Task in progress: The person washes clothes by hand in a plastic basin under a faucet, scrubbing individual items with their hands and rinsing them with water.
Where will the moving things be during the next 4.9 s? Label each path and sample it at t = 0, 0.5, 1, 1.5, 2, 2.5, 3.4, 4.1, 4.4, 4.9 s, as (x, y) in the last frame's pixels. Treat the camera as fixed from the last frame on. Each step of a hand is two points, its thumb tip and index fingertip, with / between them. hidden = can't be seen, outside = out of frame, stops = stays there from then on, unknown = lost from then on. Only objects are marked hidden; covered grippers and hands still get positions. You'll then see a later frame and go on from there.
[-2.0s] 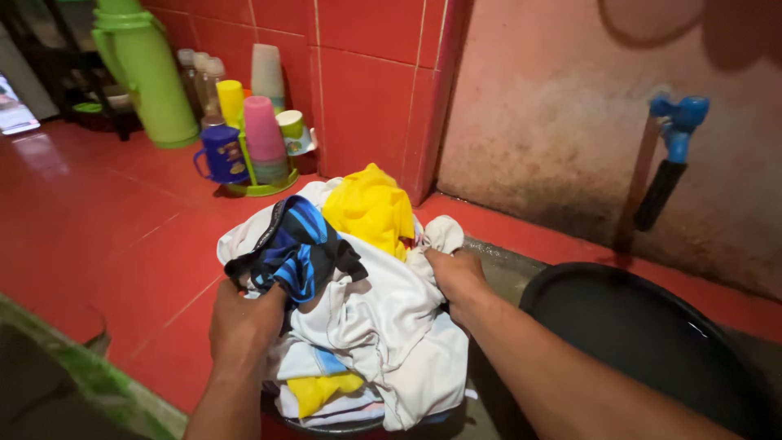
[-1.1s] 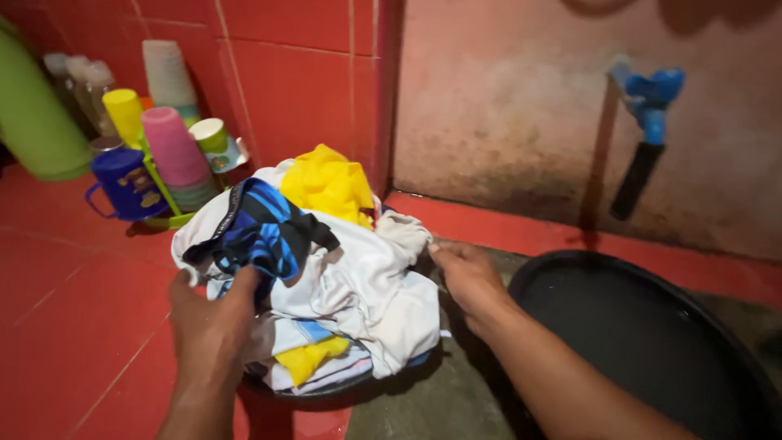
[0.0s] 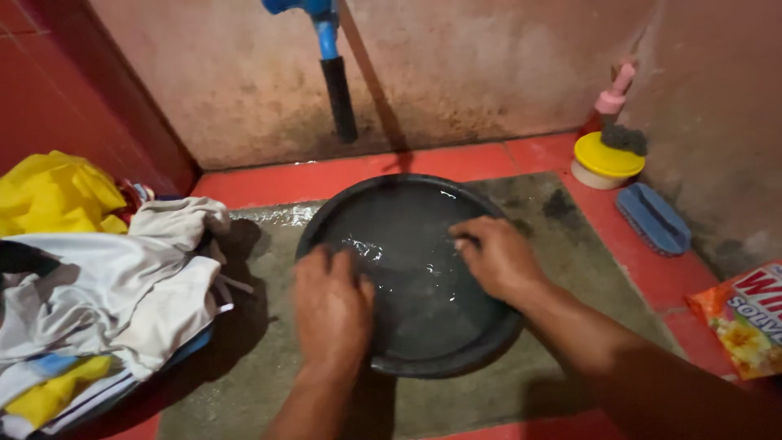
black plastic wash basin: (413, 274) (413, 276) (405, 308) (404, 316) (402, 313) (407, 315) (410, 310) (422, 316) (425, 316) (422, 304)
left hand: (362, 278)/(344, 251) (321, 286)/(302, 287) (301, 311)/(285, 305) (297, 319)/(283, 318) (295, 317)/(279, 314) (295, 305)/(276, 295) (306, 296)/(283, 281) (311, 293)/(291, 280) (314, 293)/(291, 278) (320, 276)/(298, 264)
right hand: (461, 245)/(457, 232) (511, 233)/(510, 241) (529, 269)/(517, 283) (561, 340)/(556, 332) (537, 368)/(543, 348) (555, 326)/(551, 305) (532, 295)/(513, 308) (562, 354)/(603, 340) (567, 327)/(576, 311) (545, 295)/(537, 302)

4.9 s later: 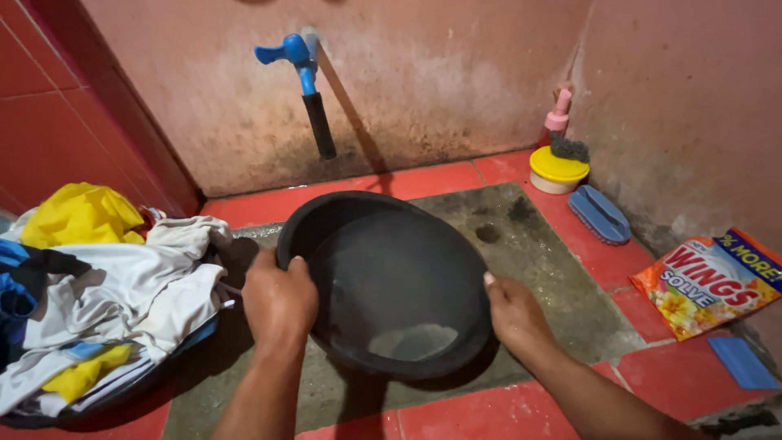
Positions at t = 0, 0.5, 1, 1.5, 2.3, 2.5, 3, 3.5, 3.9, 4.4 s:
black plastic wash basin: (385, 285) (394, 281) (393, 277) (396, 277) (406, 268) (406, 267) (401, 267) (395, 265) (394, 261) (392, 244)
left hand: (296, 257)/(280, 250) (299, 240)/(293, 237) (297, 239)/(293, 237) (300, 235)/(295, 236) (312, 208)/(319, 217) (314, 196)/(325, 204) (306, 175)/(308, 171) (292, 179)/(303, 183) (284, 199)/(295, 196) (337, 287)/(371, 296)
right hand: (489, 276)/(488, 286) (485, 279)/(475, 278) (485, 281)/(476, 288) (483, 280)/(474, 292) (487, 277)/(480, 294) (488, 282)/(481, 297) (477, 291)/(470, 306) (467, 241)/(464, 247) (400, 256)/(403, 246) (429, 229)/(421, 228)

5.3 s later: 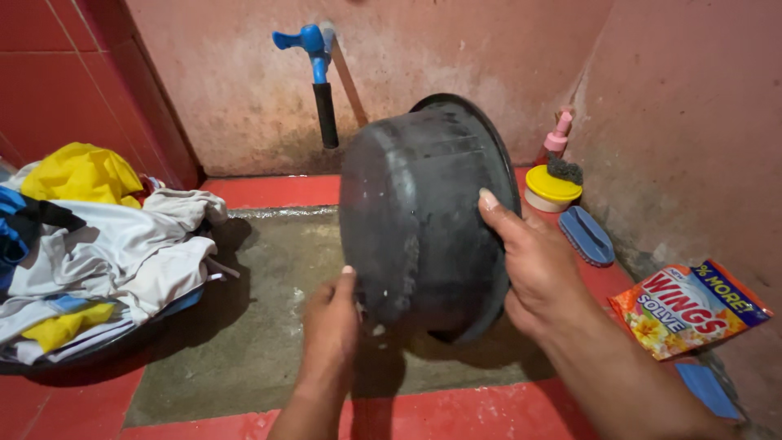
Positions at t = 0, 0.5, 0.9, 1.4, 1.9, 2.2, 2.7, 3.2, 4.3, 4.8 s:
black plastic wash basin: (428, 220) (367, 257) (343, 236) (336, 228) (336, 228) (336, 228) (336, 228) (336, 228) (340, 251) (341, 247)
left hand: (348, 269)/(363, 283) (266, 289)/(293, 293) (260, 273)/(264, 282) (271, 259)/(235, 253) (271, 36)/(257, 19) (268, 30)/(272, 21) (272, 33)/(275, 23) (266, 86)/(251, 64) (236, 253)/(221, 240) (244, 249)/(229, 239)
right hand: (486, 196)/(458, 194) (372, 302)/(367, 275) (367, 305)/(343, 285) (352, 254)/(351, 251) (352, 134)/(328, 148) (341, 123)/(319, 132) (332, 124)/(312, 128) (330, 157)/(319, 175) (303, 269)/(294, 236) (286, 286)/(279, 289)

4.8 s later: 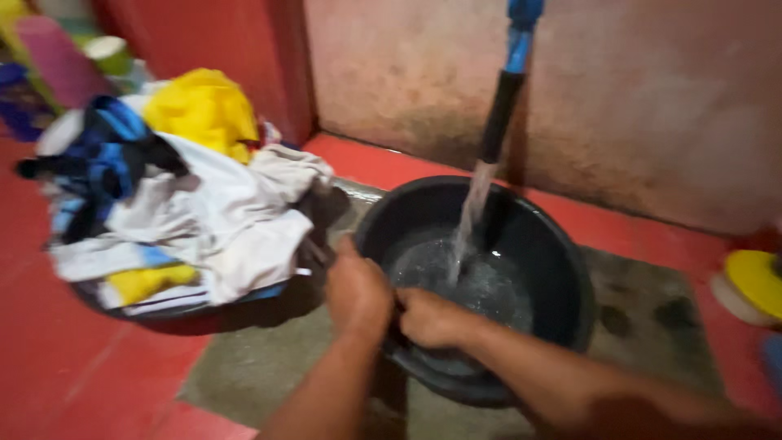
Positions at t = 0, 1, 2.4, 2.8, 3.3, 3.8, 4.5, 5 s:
black plastic wash basin: (472, 288) (469, 288) (474, 288) (471, 293) (476, 296) (476, 296) (484, 301) (551, 304)
blue faucet handle: (525, 9) (525, 9) (525, 9) (525, 9) (525, 9) outside outside outside
left hand: (363, 262)/(347, 239) (364, 260)/(346, 235) (364, 268)/(344, 242) (375, 264)/(357, 241) (450, 144)/(412, 138) outside/(514, 62) (394, 264)/(379, 257) (506, 215)/(487, 211)
right hand: (394, 316)/(383, 312) (453, 303)/(481, 274) (413, 311)/(400, 266) (468, 372)/(454, 354) (466, 198)/(455, 205) (522, 167)/(505, 169) (611, 324)/(612, 318) (675, 367)/(668, 355)

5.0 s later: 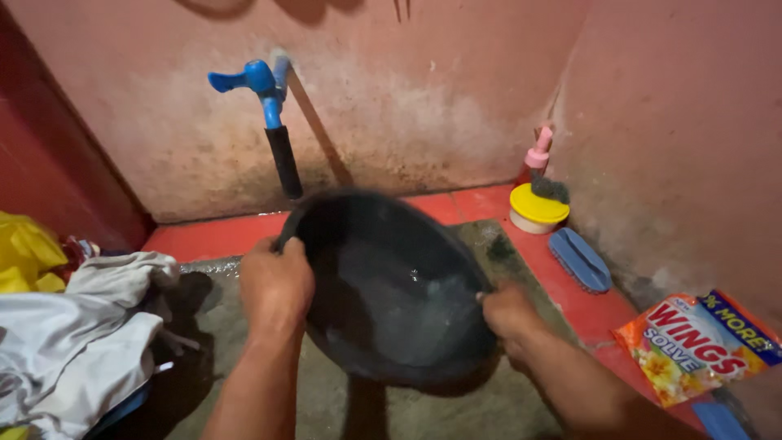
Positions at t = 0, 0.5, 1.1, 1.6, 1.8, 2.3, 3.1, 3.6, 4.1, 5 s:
black plastic wash basin: (389, 288) (385, 295) (434, 288) (476, 269) (470, 257) (424, 322) (316, 327) stops
bunch of white and blue-black garments: (61, 354) (61, 354) (61, 354) (61, 354) (61, 354) (61, 354) (61, 354) outside (9, 351) (311, 339)
left hand: (292, 240)/(286, 242) (303, 223)/(314, 233) (401, 334)/(374, 305) (455, 410)/(416, 347) (448, 424)/(403, 355) (280, 370)/(305, 366) (116, 413)/(98, 416) outside outside (226, 280)/(229, 258)
right hand: (477, 292)/(476, 286) (441, 281)/(440, 282) (465, 308)/(465, 297) (555, 265)/(530, 249) (562, 254)/(528, 242) (391, 387)/(397, 349) (238, 387)/(247, 355) (12, 387)/(72, 323) outside (307, 282)/(319, 251)

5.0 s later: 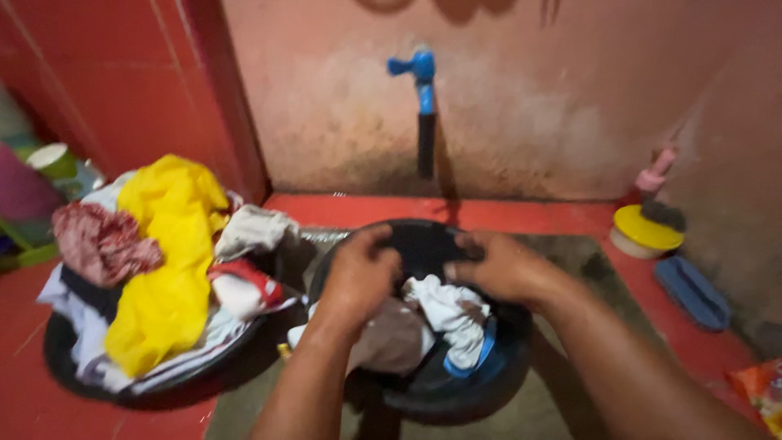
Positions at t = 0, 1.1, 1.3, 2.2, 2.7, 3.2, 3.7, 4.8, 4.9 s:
blue faucet handle: (412, 65) (430, 79) stops
bunch of white and blue-black garments: (415, 328) (415, 328) (415, 328) (424, 284) (410, 300) stops
small off-white cloth: (257, 231) (257, 231) (257, 231) (257, 231) (286, 240) (368, 288) hidden hidden hidden
yellow garment bunched with red patterned cloth: (165, 251) (165, 251) (165, 251) (165, 251) (165, 251) (165, 251) (173, 232) (409, 319) (411, 318)
left hand: (392, 253)/(389, 236) (441, 92)/(434, 81) (431, 121)/(420, 115) (405, 257)/(386, 234) (267, 247)/(251, 243) (320, 245)/(289, 233) (165, 243)/(136, 240) (419, 345)/(390, 282) (422, 353)/(393, 288)
right hand: (452, 272)/(458, 246) (463, 163)/(440, 169) (457, 182)/(437, 187) (439, 264)/(447, 247) (366, 280)/(364, 279) (356, 254)/(366, 248) (306, 275)/(317, 263) (404, 292)/(411, 244) (403, 303)/(402, 266)

